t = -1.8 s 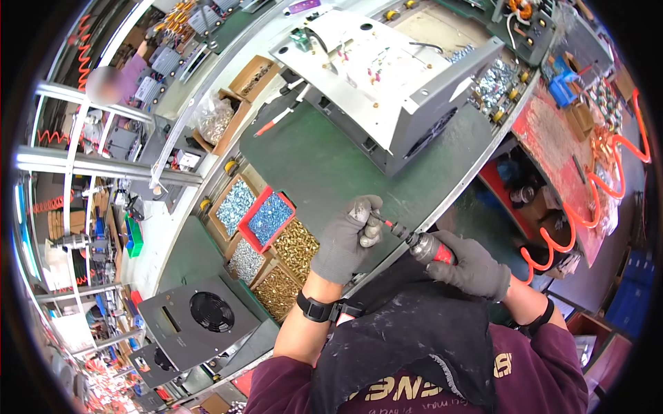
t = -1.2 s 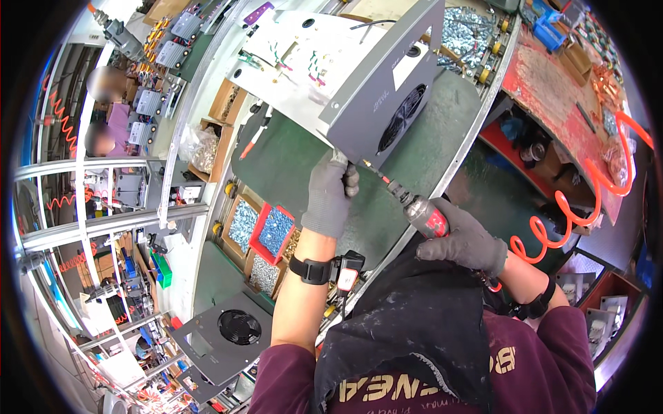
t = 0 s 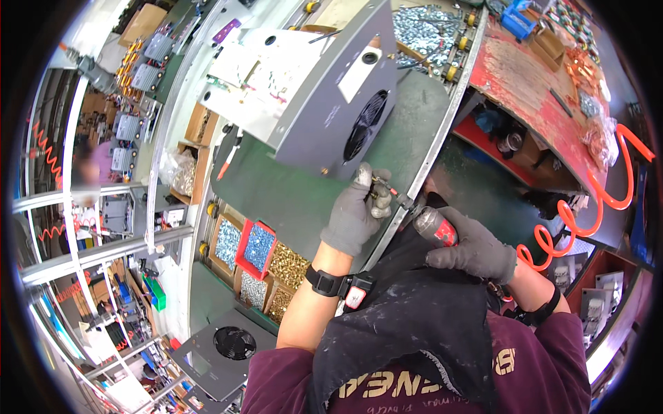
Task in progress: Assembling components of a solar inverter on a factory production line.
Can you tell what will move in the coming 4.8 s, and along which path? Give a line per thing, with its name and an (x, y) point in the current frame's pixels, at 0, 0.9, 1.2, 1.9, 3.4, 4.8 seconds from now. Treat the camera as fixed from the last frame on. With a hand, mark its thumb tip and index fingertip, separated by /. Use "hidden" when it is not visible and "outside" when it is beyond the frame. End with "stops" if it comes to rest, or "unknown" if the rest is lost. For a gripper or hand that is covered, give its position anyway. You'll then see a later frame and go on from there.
red pneumatic screwdriver: (435, 227) (466, 177) (466, 134) (460, 102) (529, 83) hidden
brass screw: hidden (413, 133) (410, 79) (396, 67) hidden hidden
left hand: (362, 167)/(385, 176) (398, 121)/(416, 129) (395, 110)/(424, 127) (364, 196)/(379, 204) (194, 217)/(200, 210) (282, 177)/(289, 181)
right hand: (428, 262)/(433, 221) (470, 199)/(458, 185) (468, 153)/(457, 142) (462, 125)/(460, 104) (520, 83)/(528, 79) (398, 64)/(384, 56)

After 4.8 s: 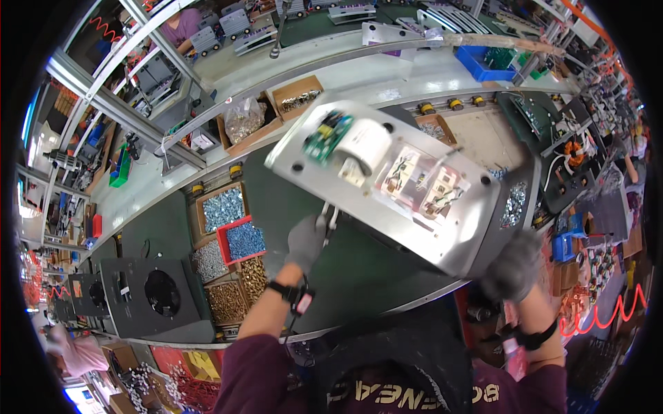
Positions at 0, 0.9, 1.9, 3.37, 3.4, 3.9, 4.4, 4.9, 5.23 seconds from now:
grey metal inverter chassis: (404, 186) (285, 212) (289, 207) (277, 197) (276, 198) (290, 229) (307, 245) (308, 232) (311, 218)
left hand: (323, 218)/(321, 222) (399, 282)/(397, 272) (254, 311)/(255, 304) (249, 241)/(224, 227) (248, 239)/(223, 225) (274, 288)/(280, 276) (308, 276)/(301, 263) (300, 276)/(293, 262) (304, 276)/(294, 266)
right hand: (489, 265)/(493, 263) (436, 189)/(433, 184) (360, 251)/(353, 262) (343, 269)/(366, 216) (336, 277)/(359, 219) (340, 285)/(330, 256) (337, 303)/(333, 284) (327, 301)/(329, 304) (328, 275)/(322, 264)

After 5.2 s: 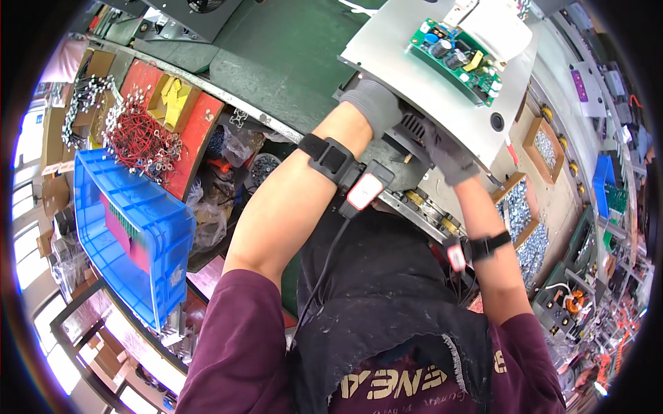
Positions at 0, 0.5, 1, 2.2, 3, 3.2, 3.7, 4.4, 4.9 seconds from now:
grey metal inverter chassis: (445, 78) (454, 68) (475, 74) (431, 35) (408, 107) stops
red wire with white connector: hidden hidden (125, 144) hidden (315, 123) (385, 173) hidden hidden hidden
left hand: (397, 103)/(396, 87) (342, 117)/(346, 111) (135, 138)/(135, 131) unknown
right hand: (422, 128)/(425, 114) (419, 130)/(419, 121) (434, 142)/(443, 131) (379, 146)/(385, 129) (428, 189)/(434, 172) (439, 188)/(437, 174) (435, 154)/(436, 144) (414, 146)/(412, 131) (411, 152)/(409, 136)

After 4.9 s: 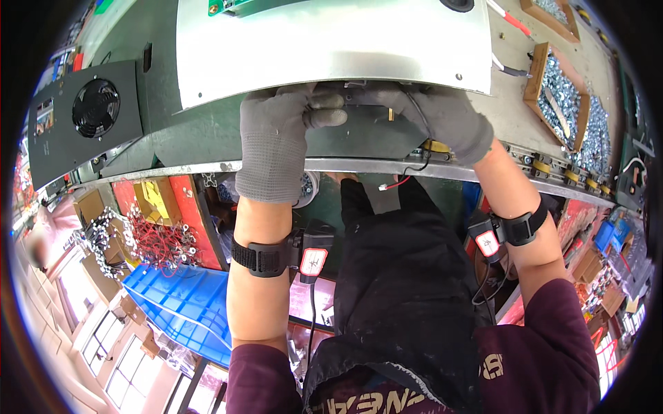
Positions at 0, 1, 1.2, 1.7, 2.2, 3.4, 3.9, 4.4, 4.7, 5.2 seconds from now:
left hand: (305, 83)/(316, 75) (290, 135)/(303, 107) (292, 134)/(307, 107) (303, 120)/(324, 99) (301, 127)/(325, 108) (395, 98)/(391, 86) (402, 102)/(388, 94) (402, 101)/(381, 97) (416, 89)/(389, 91) (395, 96)/(376, 97)
right hand: (389, 103)/(369, 85) (401, 65)/(391, 57) (397, 61)/(387, 59) (392, 65)/(382, 53) (397, 55)/(386, 51) unknown

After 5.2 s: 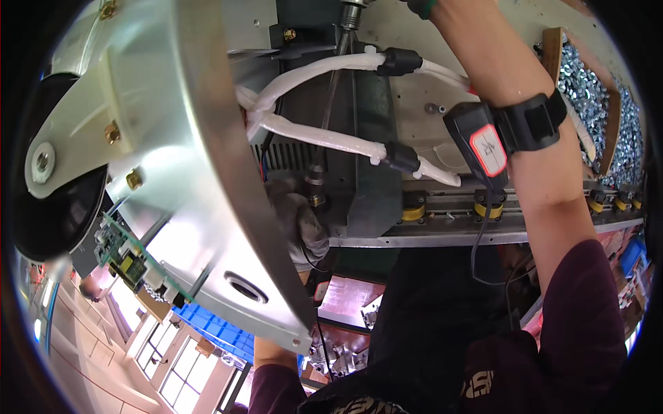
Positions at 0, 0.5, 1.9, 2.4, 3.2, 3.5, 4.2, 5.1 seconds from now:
grey metal inverter chassis: (186, 166) (186, 166) (186, 166) (186, 166) (186, 166) (186, 166) (186, 166) (182, 9)
red wire with white connector: hidden hidden hidden hidden hidden hidden (414, 174) (311, 163)
left hand: (317, 211)/(305, 206) (319, 211)/(307, 205) (151, 397)/(163, 402) (139, 405)/(142, 388) (277, 235)/(276, 161) (218, 192)/(242, 129) (245, 179)/(275, 140) (249, 286)/(246, 229)

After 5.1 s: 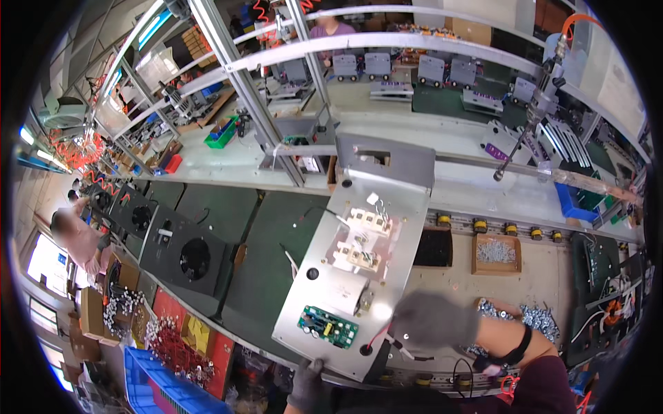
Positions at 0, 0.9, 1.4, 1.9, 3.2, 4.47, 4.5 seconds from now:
grey metal inverter chassis: (357, 259) (319, 281) (316, 288) (384, 307) (413, 293) stops
red pneumatic screwdriver: hidden hidden hidden hidden (514, 404) outside outside
red wire with white connector: (379, 333) (346, 246) stops
green conveyor pallet: (275, 269) (275, 269) (275, 269) (336, 297) (401, 343) stops
left hand: (329, 365)/(326, 348) (203, 285)/(214, 286) (241, 237)/(241, 253) (246, 264)/(248, 271) (223, 288)/(228, 291) (406, 388)/(405, 399) (406, 387)/(405, 400)
right hand: (404, 335)/(402, 326) (423, 290)/(420, 276) (408, 301)/(418, 298) (473, 311)/(483, 312) (508, 407)/(518, 399) outside outside

